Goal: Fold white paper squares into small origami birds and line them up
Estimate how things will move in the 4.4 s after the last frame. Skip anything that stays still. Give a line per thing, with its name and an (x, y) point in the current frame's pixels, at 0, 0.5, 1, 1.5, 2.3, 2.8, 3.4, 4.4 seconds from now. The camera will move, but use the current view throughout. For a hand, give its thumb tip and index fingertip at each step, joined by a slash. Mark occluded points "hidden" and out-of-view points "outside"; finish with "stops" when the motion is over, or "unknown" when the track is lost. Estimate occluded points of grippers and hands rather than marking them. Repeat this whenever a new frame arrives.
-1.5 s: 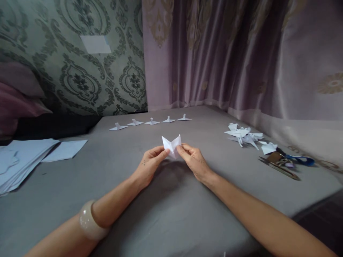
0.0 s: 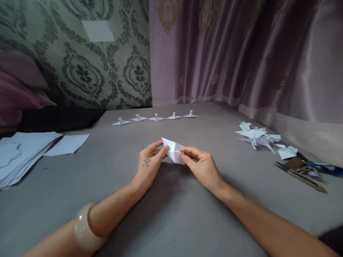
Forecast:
white folded origami paper: (174, 152) (180, 153) (179, 154) (179, 155) (179, 159) (178, 159) (181, 163) (182, 150)
left hand: (170, 146)/(167, 141) (176, 153)/(177, 149) (177, 155)/(177, 153) (176, 155)/(177, 155) (179, 156)/(174, 157) (177, 154)/(175, 156) (183, 162)/(181, 157) (181, 158)/(178, 155)
right hand: (181, 155)/(179, 150) (186, 152)/(184, 148) (185, 154)/(183, 151) (184, 154)/(182, 152) (185, 155)/(183, 158) (182, 156)/(180, 159) (183, 156)/(184, 154) (182, 156)/(187, 151)

